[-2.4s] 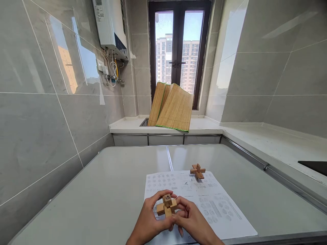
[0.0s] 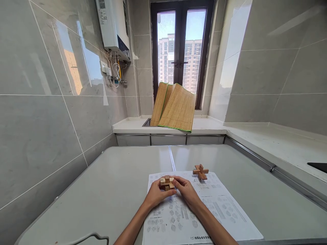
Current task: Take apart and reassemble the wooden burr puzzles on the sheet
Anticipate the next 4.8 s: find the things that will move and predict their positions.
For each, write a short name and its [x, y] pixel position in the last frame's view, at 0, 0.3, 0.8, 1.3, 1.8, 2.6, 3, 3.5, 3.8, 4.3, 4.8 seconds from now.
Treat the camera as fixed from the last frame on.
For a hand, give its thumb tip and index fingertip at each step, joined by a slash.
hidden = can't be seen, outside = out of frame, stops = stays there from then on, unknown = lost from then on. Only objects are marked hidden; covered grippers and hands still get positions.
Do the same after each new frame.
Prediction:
light wooden burr puzzle: [167, 183] [168, 184] [165, 188] [162, 187] [162, 186] [163, 180] [158, 175] [152, 176] stops
reddish-brown wooden burr puzzle: [201, 172] [201, 172] [201, 172] [201, 172] [201, 172] [201, 172] [201, 172] [201, 172] [201, 172] [201, 171] [186, 168]
left hand: [177, 192]/[174, 180] [177, 195]/[172, 182] [171, 193]/[167, 185] [170, 193]/[166, 179] [171, 191]/[161, 184] [168, 184]/[164, 173] [164, 178]/[158, 168] [168, 182]/[169, 177] [168, 183]/[169, 178] stops
right hand: [174, 180]/[169, 177] [174, 181]/[169, 179] [179, 175]/[175, 176] [175, 182]/[176, 184] [173, 186]/[176, 190] [174, 185]/[172, 188] [174, 185]/[173, 189] [184, 173]/[182, 178] [196, 170]/[194, 175] [203, 171]/[199, 177] [190, 169]/[188, 175]

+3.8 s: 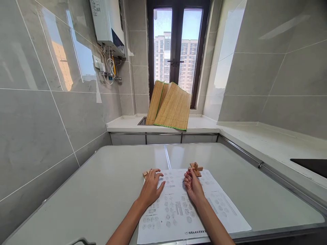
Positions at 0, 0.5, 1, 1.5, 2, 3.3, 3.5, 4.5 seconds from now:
reddish-brown wooden burr puzzle: [195, 169] [196, 170] [182, 166] [169, 175] [168, 177] [168, 182] stops
left hand: [164, 182]/[164, 178] [163, 182]/[164, 178] [164, 180]/[165, 179] [171, 187]/[171, 175] [171, 190]/[171, 172] [174, 196]/[168, 174] [172, 193]/[167, 171] [171, 190]/[165, 171]
right hand: [191, 168]/[189, 174] [198, 169]/[194, 175] [185, 168]/[183, 174] [178, 176]/[180, 186] [173, 180]/[175, 192] [174, 177]/[173, 178] [173, 178]/[171, 176] [173, 178]/[173, 170]

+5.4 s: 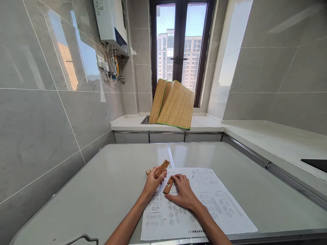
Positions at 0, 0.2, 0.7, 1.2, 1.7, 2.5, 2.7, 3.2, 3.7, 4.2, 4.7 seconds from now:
reddish-brown wooden burr puzzle: [161, 169] [165, 170] [171, 179] [172, 176] [173, 175] [171, 174] [168, 171] [171, 173] [169, 172] [161, 168] [164, 181]
reddish-brown notched wooden slat: hidden hidden hidden hidden hidden hidden hidden hidden hidden [175, 174] [177, 187]
left hand: [166, 171]/[165, 169] [162, 169]/[171, 173] [169, 176]/[178, 182] [168, 174]/[178, 178] [169, 175]/[177, 180] [175, 181]/[175, 176] [177, 184]/[170, 171] [170, 175]/[174, 173] [169, 174]/[173, 176] [161, 171]/[164, 169] [165, 178]/[166, 174]
right hand: [168, 195]/[169, 178] [168, 191]/[175, 167] [170, 186]/[169, 172] [170, 184]/[169, 173] [170, 183]/[170, 172] [173, 182]/[169, 170] [174, 182]/[171, 168] [173, 175]/[170, 180] [170, 177]/[166, 180] [176, 173]/[173, 179] [177, 180]/[176, 176]

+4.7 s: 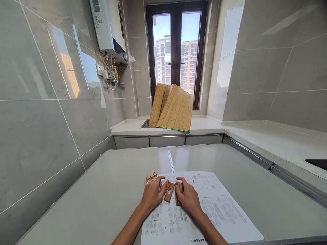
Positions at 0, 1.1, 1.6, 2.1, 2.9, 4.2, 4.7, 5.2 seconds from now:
light wooden burr puzzle: [151, 178] [151, 178] [151, 178] [152, 178] [153, 179] [152, 176] [186, 211] [193, 214]
light notched wooden block: hidden hidden hidden hidden hidden hidden [192, 214] [199, 216]
light notched wooden block: hidden hidden hidden hidden hidden hidden [187, 212] [193, 217]
reddish-brown wooden burr puzzle: [164, 186] [165, 190] [161, 191] [156, 187] stops
reddish-brown notched wooden slat: [169, 193] [169, 191] [164, 193] [158, 192] stops
reddish-brown notched wooden slat: [178, 193] [174, 191] [167, 194] [160, 199] stops
left hand: [165, 184]/[166, 180] [172, 196]/[171, 185] [163, 200]/[169, 187] [153, 177]/[152, 174] [159, 181]/[154, 173] [157, 177]/[154, 169] [194, 226]/[191, 202] [194, 239]/[189, 204]
right hand: [177, 185]/[177, 181] [176, 185]/[172, 185] [174, 185]/[171, 187] [174, 193]/[168, 188] [173, 195]/[165, 188] [172, 194]/[165, 189] [202, 207]/[197, 202] [200, 228]/[199, 220]

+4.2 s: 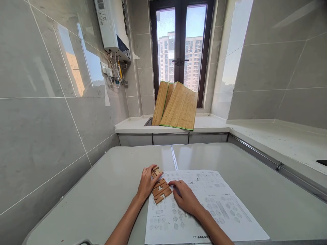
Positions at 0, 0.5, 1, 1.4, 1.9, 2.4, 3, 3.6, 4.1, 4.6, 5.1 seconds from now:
light wooden burr puzzle: [156, 173] [190, 208] [196, 211] [187, 204] [185, 202] [187, 202] [187, 201] [188, 203] [188, 204] [189, 204] [190, 206]
light notched wooden block: hidden [196, 211] [203, 213] [205, 208] [209, 208] [211, 209] [210, 209] [209, 206] [195, 205] [189, 202] [189, 202]
light notched wooden block: hidden [192, 208] [197, 214] stops
left hand: [161, 174]/[158, 166] [198, 222]/[195, 199] [199, 235]/[193, 201] [190, 218]/[189, 194] [188, 213]/[187, 194] [191, 217]/[189, 193] [191, 216]/[186, 192] [193, 219]/[187, 195] [192, 220]/[187, 196] [193, 220]/[188, 196] [196, 226]/[191, 197]
right hand: [175, 191]/[169, 186] [206, 204]/[201, 200] [204, 225]/[203, 217] [208, 218]/[207, 213] [208, 217]/[209, 199] [208, 214]/[208, 203] [209, 212]/[207, 214] [211, 210]/[205, 202] [201, 208]/[197, 205] [193, 204]/[192, 202] [194, 204]/[192, 202]

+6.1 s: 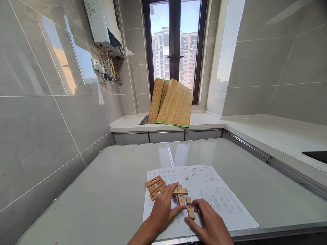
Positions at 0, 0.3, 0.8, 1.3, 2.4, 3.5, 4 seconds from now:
light wooden burr puzzle: [180, 193] [180, 193] [182, 195] [184, 200] [182, 196] [204, 173] [209, 169]
light notched wooden block: [190, 208] [190, 204] [189, 201] [187, 200] [182, 195] hidden hidden
left hand: [185, 208]/[180, 184] [186, 208]/[179, 184] [187, 211]/[181, 186] [190, 220]/[183, 190] [188, 215]/[181, 188] [183, 208]/[182, 189] [183, 207]/[184, 195]
right hand: [189, 217]/[192, 209] [190, 212]/[190, 209] [195, 195]/[194, 200] [188, 200]/[193, 197] [190, 191]/[186, 193] [208, 170]/[210, 175] [210, 168]/[213, 172]

